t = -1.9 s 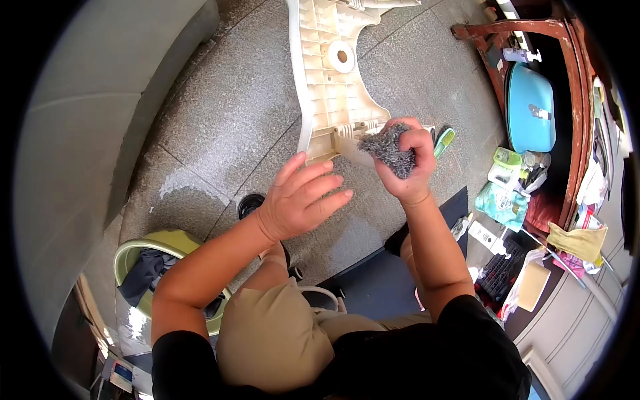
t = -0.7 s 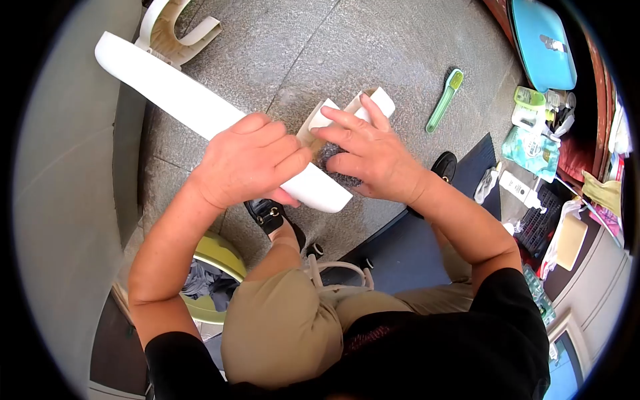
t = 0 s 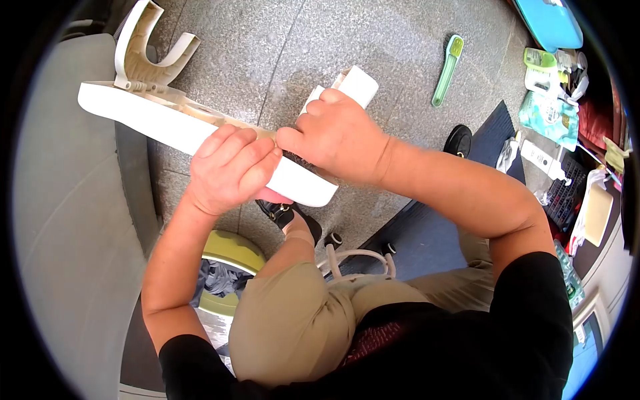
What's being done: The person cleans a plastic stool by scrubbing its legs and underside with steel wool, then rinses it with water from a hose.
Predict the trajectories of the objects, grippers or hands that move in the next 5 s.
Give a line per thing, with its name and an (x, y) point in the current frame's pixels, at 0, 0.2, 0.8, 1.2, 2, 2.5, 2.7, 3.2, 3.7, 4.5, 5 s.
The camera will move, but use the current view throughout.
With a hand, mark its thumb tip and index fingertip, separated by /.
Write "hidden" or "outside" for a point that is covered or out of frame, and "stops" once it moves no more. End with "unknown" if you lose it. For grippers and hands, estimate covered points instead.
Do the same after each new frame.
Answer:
steel wool scrubber: (307, 135) (302, 128) (301, 145) (300, 156) (304, 149) (306, 145) (307, 143) (314, 129) (323, 113) (313, 131) (307, 142)
right hand: (307, 149)/(302, 141) (312, 131)/(304, 117) (311, 159)/(306, 150) (308, 150)/(302, 140) (308, 141)/(309, 137) (313, 149)/(304, 135) (327, 143)/(310, 129) (320, 141)/(318, 135) (318, 123)/(311, 99) (311, 153)/(297, 147) (318, 143)/(300, 134)

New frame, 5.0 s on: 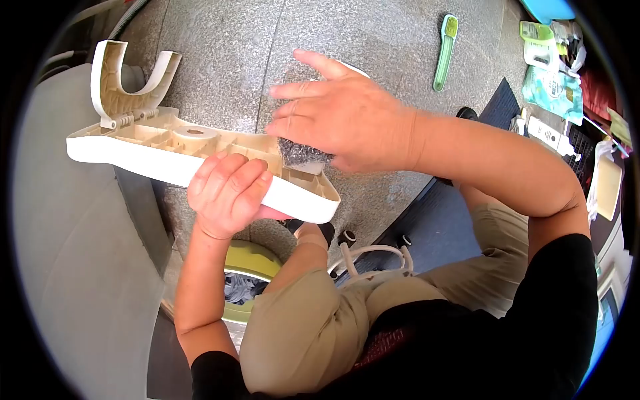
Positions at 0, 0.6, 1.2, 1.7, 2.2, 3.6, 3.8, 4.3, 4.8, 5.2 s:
white plastic folding stool: (200, 158) (193, 157) (180, 157) (178, 155) (177, 163) (177, 151) (177, 153) (187, 156) (185, 164) (238, 134)
steel wool scrubber: (303, 152) (324, 114) (348, 74) (338, 71) (305, 84) (290, 137) (294, 97) (323, 116) (331, 134) (339, 177)
left hand: (293, 205)/(265, 176) (296, 206)/(265, 172) (296, 202)/(263, 164) (291, 201)/(262, 166) (274, 195)/(257, 173) (272, 190)/(258, 165) (282, 190)/(261, 167) (287, 209)/(275, 187) (266, 203)/(266, 201) (246, 241)/(251, 191)
right hand: (314, 152)/(295, 145) (318, 164)/(295, 160) (344, 70)/(349, 41) (319, 75)/(324, 46) (297, 90)/(284, 79) (309, 140)/(297, 136) (303, 100)/(294, 91) (341, 128)/(319, 124) (342, 154)/(328, 144) (335, 192)/(326, 171)

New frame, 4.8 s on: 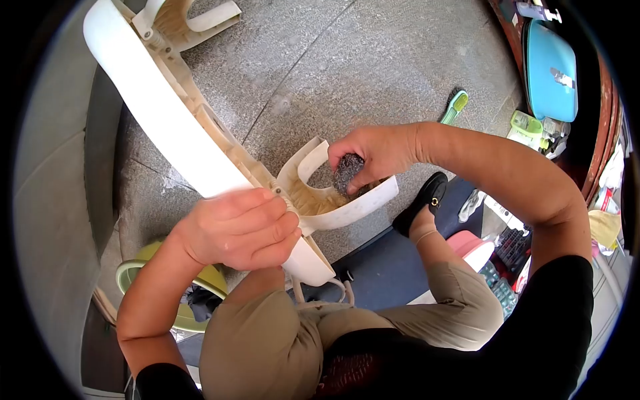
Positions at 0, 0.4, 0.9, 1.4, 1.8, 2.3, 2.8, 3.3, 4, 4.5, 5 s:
white plastic folding stool: (195, 150) (265, 140) (236, 130) (243, 144) (252, 140) (260, 139) (266, 138) (274, 134) (292, 138) (297, 141) (302, 143)
steel wool scrubber: (348, 173) (337, 214) (271, 173) (274, 177) (281, 169) (285, 204) (296, 206) (308, 210) (348, 217) (322, 194) (335, 226)
left hand: (282, 229)/(287, 228) (233, 260)/(269, 211) (271, 282)/(246, 212) (283, 284)/(286, 244) (291, 285)/(295, 244) (294, 285)/(300, 244) (294, 285)/(299, 243) (298, 282)/(303, 239) (298, 281)/(307, 243) unknown
right hand: (353, 195)/(340, 180) (329, 226)/(325, 204) (267, 174)/(261, 159) (271, 191)/(269, 191) (276, 182)/(274, 170) (293, 206)/(275, 193) (282, 203)/(266, 191) (322, 221)/(309, 209) (354, 231)/(341, 219) (326, 210)/(311, 200) (341, 232)/(327, 216)

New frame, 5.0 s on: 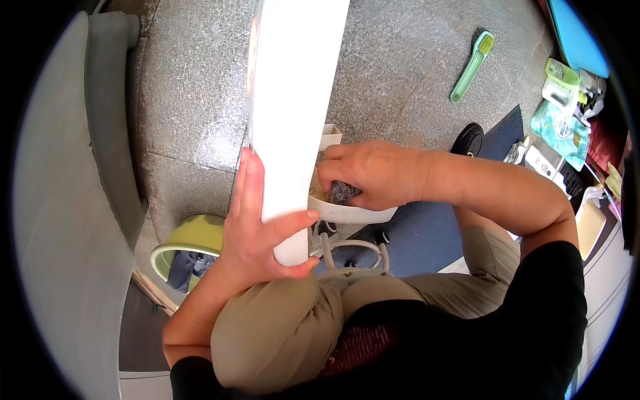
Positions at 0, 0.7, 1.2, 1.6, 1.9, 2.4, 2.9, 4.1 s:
white plastic folding stool: (290, 105) (290, 105) (296, 105) (300, 106) (303, 109) (307, 114) (317, 109) (317, 92)
steel wool scrubber: (343, 191) (374, 160) (372, 162) (357, 205) (377, 198) (383, 181) (390, 164) hidden
right hand: (351, 197)/(333, 181) (378, 171)/(363, 158) (374, 174)/(359, 153) (370, 206)/(354, 202) (392, 200)/(371, 200) (400, 184)/(377, 187) (407, 171)/(388, 175) (343, 139)/(331, 137)

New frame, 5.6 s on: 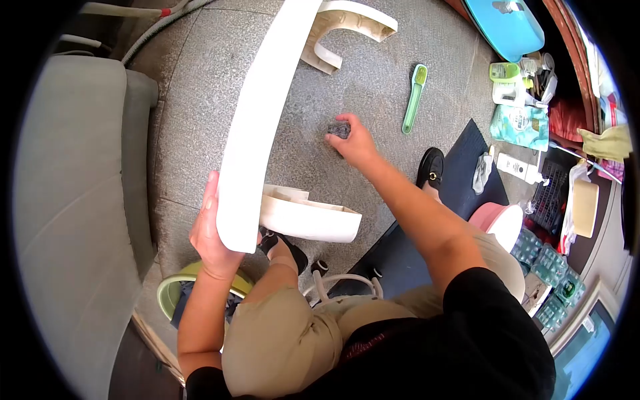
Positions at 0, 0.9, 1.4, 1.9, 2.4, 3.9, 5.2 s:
white plastic folding stool: (265, 105) (264, 72) (265, 71) (265, 71) (265, 71) (265, 71) (245, 67)
cream water hose: (122, 11) (122, 11) (122, 11) (122, 11) (122, 11) hidden (421, 209)
left hand: (253, 216)/(207, 187) (201, 174)/(166, 152) unknown
right hand: (326, 140)/(337, 122) (345, 147)/(351, 127) (360, 174)/(365, 160) (372, 219)/(376, 204) (355, 222)/(356, 209) unknown

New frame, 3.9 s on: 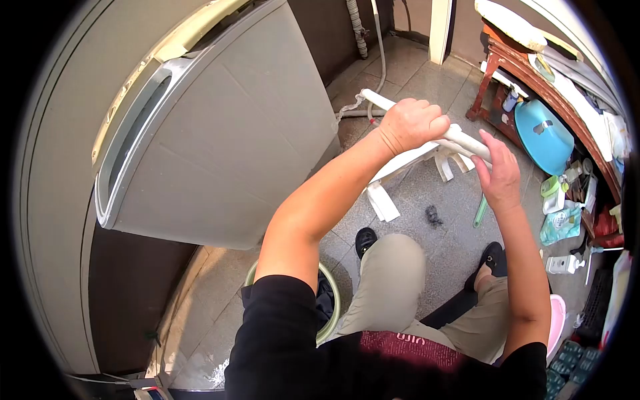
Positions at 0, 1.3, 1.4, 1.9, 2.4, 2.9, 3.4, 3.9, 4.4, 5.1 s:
white plastic folding stool: (408, 160) (398, 158) (395, 156) (388, 150) (383, 148) (376, 151) stops
cream water hose: (458, 137) (467, 234) (469, 232) (471, 228) (447, 228) (443, 232) (443, 234) (444, 235) (444, 237) (445, 230)
left hand: (439, 134)/(437, 125) (367, 187)/(371, 197) (373, 181)/(380, 190) (359, 174)/(373, 181) (361, 167)/(372, 175) (353, 162)/(344, 157) (349, 161)/(342, 156) (349, 163)/(348, 151) (357, 166)/(352, 150) (358, 170)/(361, 172)
right hand: (476, 160)/(485, 131) (465, 226)/(479, 217) (467, 226)/(480, 215) (467, 228)/(479, 215) (445, 221)/(457, 211) (441, 225)/(452, 213) stops

